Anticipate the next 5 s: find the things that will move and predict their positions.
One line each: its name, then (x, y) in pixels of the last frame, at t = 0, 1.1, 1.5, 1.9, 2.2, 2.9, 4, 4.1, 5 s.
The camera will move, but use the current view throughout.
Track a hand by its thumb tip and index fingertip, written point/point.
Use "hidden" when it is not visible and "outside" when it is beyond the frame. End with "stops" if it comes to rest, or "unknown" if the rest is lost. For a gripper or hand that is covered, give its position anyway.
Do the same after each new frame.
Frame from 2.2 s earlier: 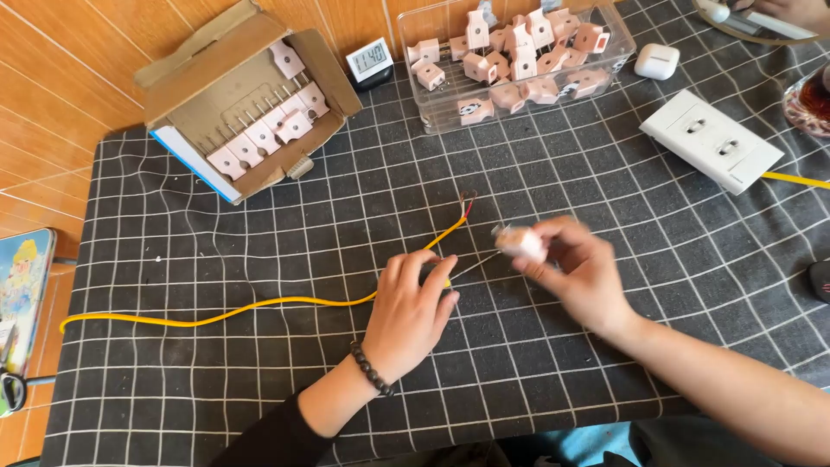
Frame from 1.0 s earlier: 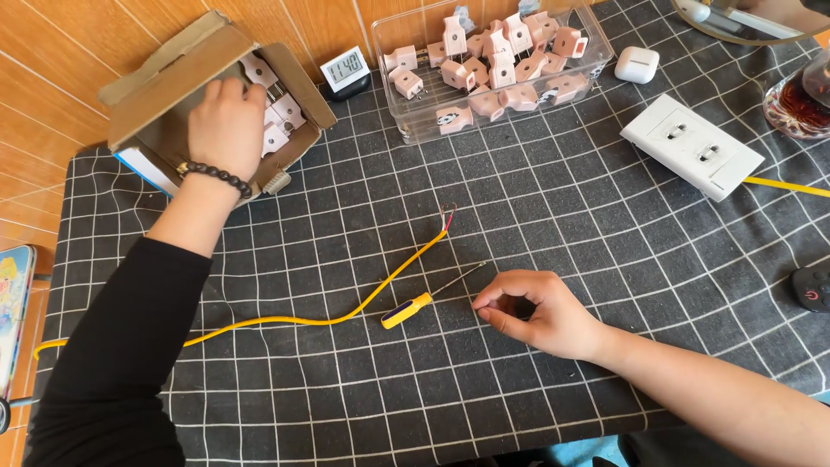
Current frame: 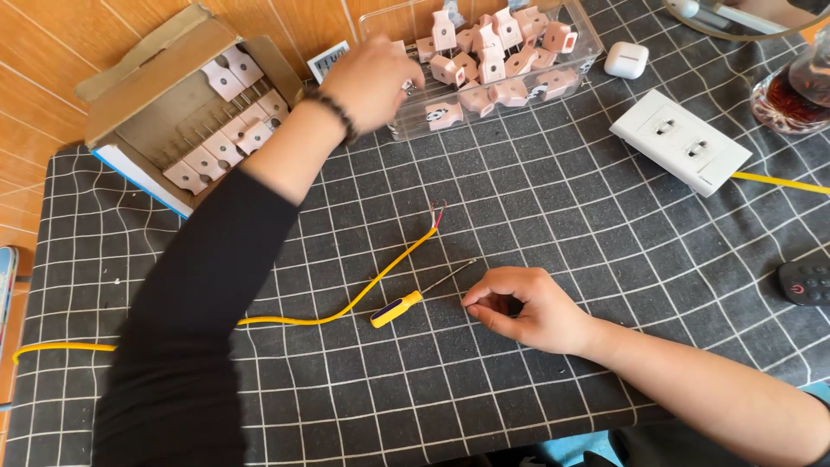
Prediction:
pink plug housing: (407, 82) (487, 257) (522, 232) (501, 234) (500, 231) (502, 252) (488, 249) (492, 250) (501, 242)
yellow screwdriver: (414, 297) (410, 293) (408, 291) (385, 276) (401, 285) (400, 290) (399, 292) (401, 294) (406, 280)
left hand: (408, 95)/(422, 90) (474, 296)/(483, 273) (406, 307)/(427, 277) (378, 263)/(386, 244) (407, 290)/(411, 270) (404, 295)/(407, 280) (402, 299)/(409, 285) (404, 301)/(409, 285) (408, 293)/(409, 258)
right hand: (471, 311)/(465, 309) (483, 278)/(471, 272) (505, 246)/(504, 231) (517, 238)/(487, 221) (523, 233)/(491, 218) (499, 275)/(485, 251) (509, 251)/(493, 245) (509, 261)/(500, 250) (502, 273)/(511, 246)

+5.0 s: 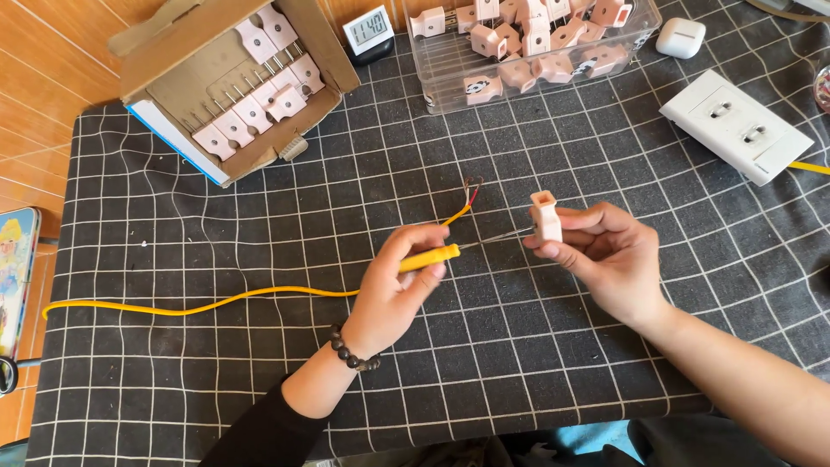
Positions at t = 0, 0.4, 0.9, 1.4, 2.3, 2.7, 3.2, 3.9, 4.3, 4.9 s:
pink plug housing: (546, 219) (543, 216) (538, 221) (533, 225) (532, 222) (532, 222) (530, 222) (532, 223) (531, 226) (541, 223)
left hand: (446, 267)/(448, 231) (443, 264)/(446, 226) (431, 253)/(447, 239) (418, 248)/(442, 247) (447, 268)/(446, 234) (445, 265)/(446, 235) (438, 260)/(444, 235) (447, 267)/(444, 234) (443, 265)/(442, 238) (429, 251)/(433, 235)
right hand: (544, 251)/(554, 225) (544, 248)/(554, 223) (538, 252)/(545, 231) (534, 257)/(541, 233) (532, 252)/(538, 228) (534, 250)/(537, 228) (533, 248)/(536, 228) (534, 237)/(534, 205) (531, 243)/(526, 210) (532, 242)/(534, 207)

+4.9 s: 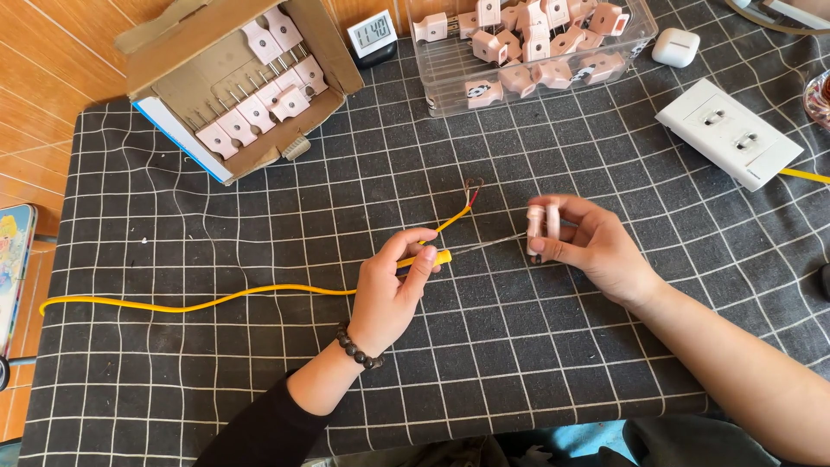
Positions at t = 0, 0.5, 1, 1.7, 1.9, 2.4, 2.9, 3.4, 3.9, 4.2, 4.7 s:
pink plug housing: (541, 226) (552, 220) (573, 203) (573, 203) (573, 203) (573, 203) hidden hidden hidden hidden hidden
pink plug half shell: (554, 223) (590, 233) (621, 186) (557, 191) (577, 184) (580, 206) (572, 195) stops
yellow screwdriver: (442, 257) (443, 258) (443, 258) (445, 262) (445, 262) (445, 263) (444, 264) (447, 265) (456, 267) stops
metal plug pin: hidden (540, 258) (540, 258) (540, 258) (540, 258) (540, 258) (539, 258) (562, 207) (555, 237) stops
left hand: (431, 251)/(435, 235) (430, 252)/(437, 238) (431, 253)/(438, 246) (433, 256)/(440, 249) (435, 256)/(441, 255) (434, 257)/(443, 257) (433, 255)/(442, 251) (435, 256)/(445, 252) (453, 273)/(461, 255) (452, 274)/(462, 257) (451, 271)/(465, 263)
right hand: (532, 244)/(533, 210) (560, 203)/(541, 215) (590, 180)/(599, 164) (569, 202)/(558, 186) (587, 192)/(576, 178) (557, 223)/(579, 203) (538, 256)/(545, 251) (569, 212)/(559, 194) (560, 232)/(550, 224) (556, 238)/(548, 229) (554, 239)/(547, 234)

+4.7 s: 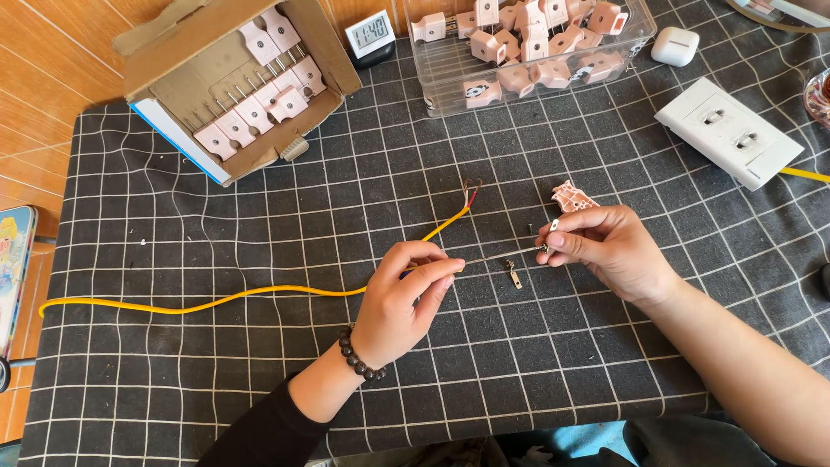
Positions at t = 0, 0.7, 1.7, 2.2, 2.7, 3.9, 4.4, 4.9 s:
yellow screwdriver: (453, 267) (434, 274) (437, 260) (425, 253) (419, 241) (435, 244) (439, 246) (435, 257)
metal plug pin: (550, 237) (546, 226) (538, 222) (555, 213) (532, 223) stops
left hand: (447, 271)/(462, 263) (406, 232)/(431, 237) (439, 269)/(440, 250) (431, 259)/(427, 244) (421, 251)/(423, 231) (425, 254)/(440, 249) (426, 256)/(444, 254) (416, 246)/(435, 245)
right hand: (551, 239)/(544, 233) (546, 230)/(541, 224) (546, 223)/(540, 216) (567, 212)/(559, 203) (542, 223)/(532, 216) (535, 225)/(527, 222) (533, 227)/(528, 224) (532, 231)/(528, 226)

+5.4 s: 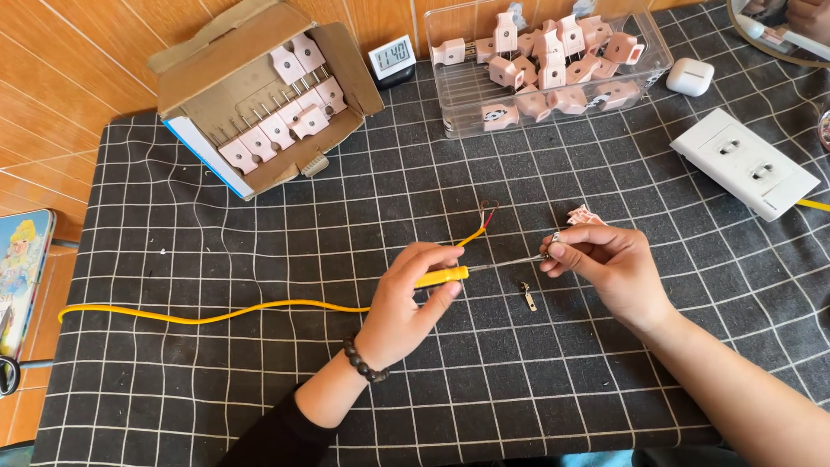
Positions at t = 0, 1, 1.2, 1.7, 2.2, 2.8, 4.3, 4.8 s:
metal plug pin: (551, 246) (548, 256) (543, 253) (538, 260) stops
metal plug pin: (528, 297) (528, 297) (528, 297) (528, 297) (528, 297) (528, 297) (555, 254) (554, 257)
left hand: (455, 280)/(462, 250) (446, 269)/(451, 253) (437, 265)/(442, 251) (441, 269)/(450, 260) (448, 274)/(454, 266) (443, 271)/(452, 264) (450, 279)/(458, 262) (452, 281)/(466, 272)
right hand: (552, 249)/(547, 244) (549, 255)/(544, 249) (558, 266)/(549, 261) (537, 281)/(546, 271) (520, 298)/(517, 293) (517, 314)/(502, 310) (559, 249)/(550, 247) (559, 253)/(550, 248)

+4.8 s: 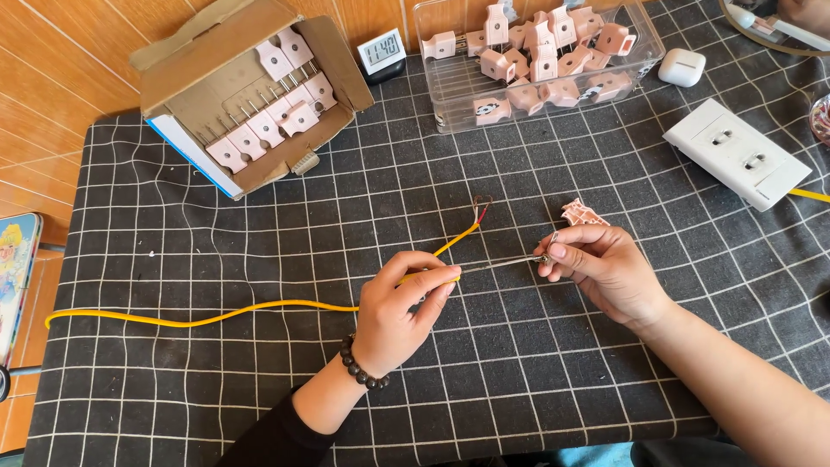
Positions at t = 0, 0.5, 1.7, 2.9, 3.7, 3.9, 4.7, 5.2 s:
yellow cable: (283, 302) (283, 302) (283, 302) (283, 302) (283, 302) (283, 302) (287, 316) (290, 318)
metal plug pin: (549, 252) (547, 252) (542, 253) (547, 247) (551, 236) (552, 235) (540, 250) (530, 268)
left hand: (446, 278)/(460, 269) (448, 275)/(464, 264) (439, 267)/(457, 265) (447, 278)/(467, 277) (440, 268)/(439, 252) (449, 283)/(447, 271) (447, 292)/(486, 273) (466, 302)/(509, 297)
right hand: (553, 248)/(545, 243) (550, 253)/(550, 250) (544, 254)/(543, 249) (551, 249)/(547, 247) (555, 238)/(553, 233) (555, 235)/(553, 230) (545, 251)/(541, 247) (534, 267)/(525, 267)

